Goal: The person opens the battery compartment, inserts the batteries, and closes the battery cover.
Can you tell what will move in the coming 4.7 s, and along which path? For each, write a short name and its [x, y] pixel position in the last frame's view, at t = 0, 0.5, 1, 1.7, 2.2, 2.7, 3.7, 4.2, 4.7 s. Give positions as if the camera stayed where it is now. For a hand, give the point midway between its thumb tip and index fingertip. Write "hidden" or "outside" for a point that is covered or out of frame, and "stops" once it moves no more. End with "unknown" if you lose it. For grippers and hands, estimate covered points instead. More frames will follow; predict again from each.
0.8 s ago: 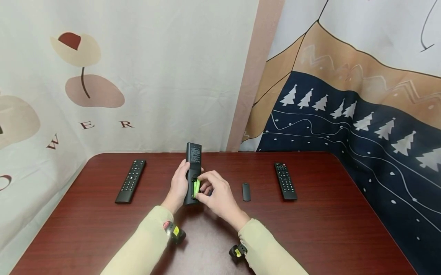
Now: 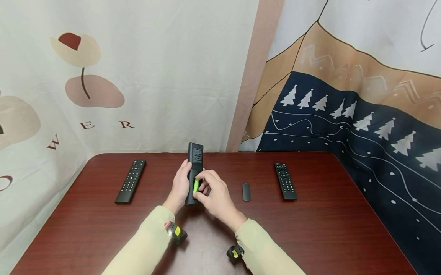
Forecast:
right hand: [189, 187] [188, 186] [188, 187] [187, 187] [188, 186] [188, 187] [203, 183] [211, 184] [220, 184]

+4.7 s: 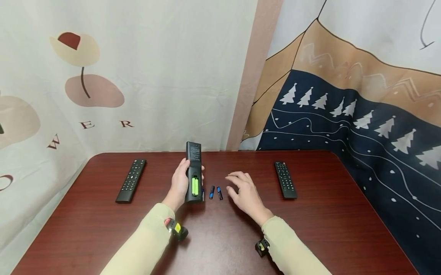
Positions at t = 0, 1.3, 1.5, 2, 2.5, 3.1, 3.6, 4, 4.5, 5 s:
black battery cover of large remote: hidden [244, 188] [244, 188] [244, 189] [243, 189] [238, 187] [234, 185] [229, 184] [224, 184] [219, 184]
right hand: [220, 183] [233, 188] [234, 189] [235, 190] [235, 191] [229, 188] [224, 186] [220, 184] [215, 183] [210, 184]

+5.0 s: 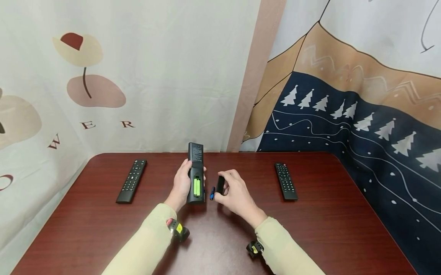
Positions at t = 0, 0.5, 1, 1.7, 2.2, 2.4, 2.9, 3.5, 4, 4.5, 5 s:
black battery cover of large remote: [220, 185] [215, 184] [210, 185] [205, 186] [204, 185] [204, 185] [202, 184] stops
right hand: [211, 185] [206, 184] [202, 185] [196, 185] [194, 185] stops

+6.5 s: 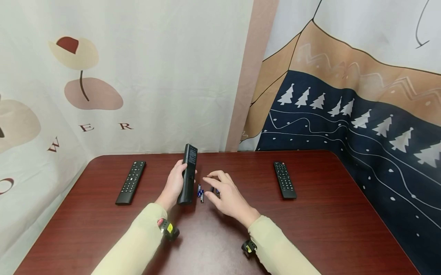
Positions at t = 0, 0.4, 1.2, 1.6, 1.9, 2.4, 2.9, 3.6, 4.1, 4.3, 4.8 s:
large black remote with white buttons: [188, 174] [184, 174] [174, 176] [172, 177] [172, 177] [170, 178] [168, 179] [165, 181] stops
left hand: [181, 162] [177, 162] [170, 165] [168, 166] [166, 167] [165, 168] [163, 169] [160, 171] [159, 173] stops
right hand: [198, 186] [201, 185] [212, 183] [221, 181] [228, 180] [242, 178] [254, 176] [268, 175] [275, 176] stops

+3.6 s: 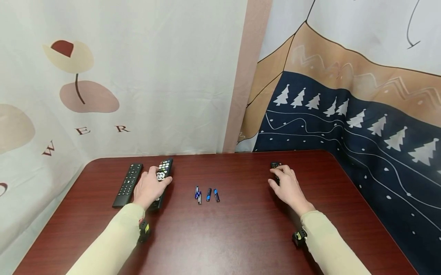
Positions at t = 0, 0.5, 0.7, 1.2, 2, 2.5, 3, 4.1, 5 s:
small black remote: [280, 178] [280, 178] [281, 178] [281, 178] [280, 177] [277, 176] [271, 176] [256, 176] [247, 176]
left hand: [157, 173] [156, 176] [155, 176] [155, 177] [153, 176] [155, 174] [159, 172] [179, 172] [197, 171]
right hand: [265, 175] [273, 176] [273, 177] [274, 177] [275, 176] [272, 175] [264, 174] [251, 173] [242, 172]

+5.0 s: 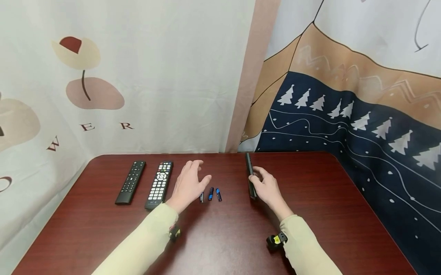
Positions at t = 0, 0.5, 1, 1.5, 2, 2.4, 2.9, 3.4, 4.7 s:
small black remote: [251, 176] [248, 175] [246, 175] [242, 175] [242, 174] [242, 175] [243, 176] [242, 176] [240, 178]
left hand: [200, 170] [214, 173] [223, 176] [233, 180] [238, 183] [238, 185] [240, 185] [240, 186] [228, 183]
right hand: [245, 172] [242, 171] [240, 171] [236, 171] [237, 170] [237, 171] [240, 168] [238, 169] [237, 171]

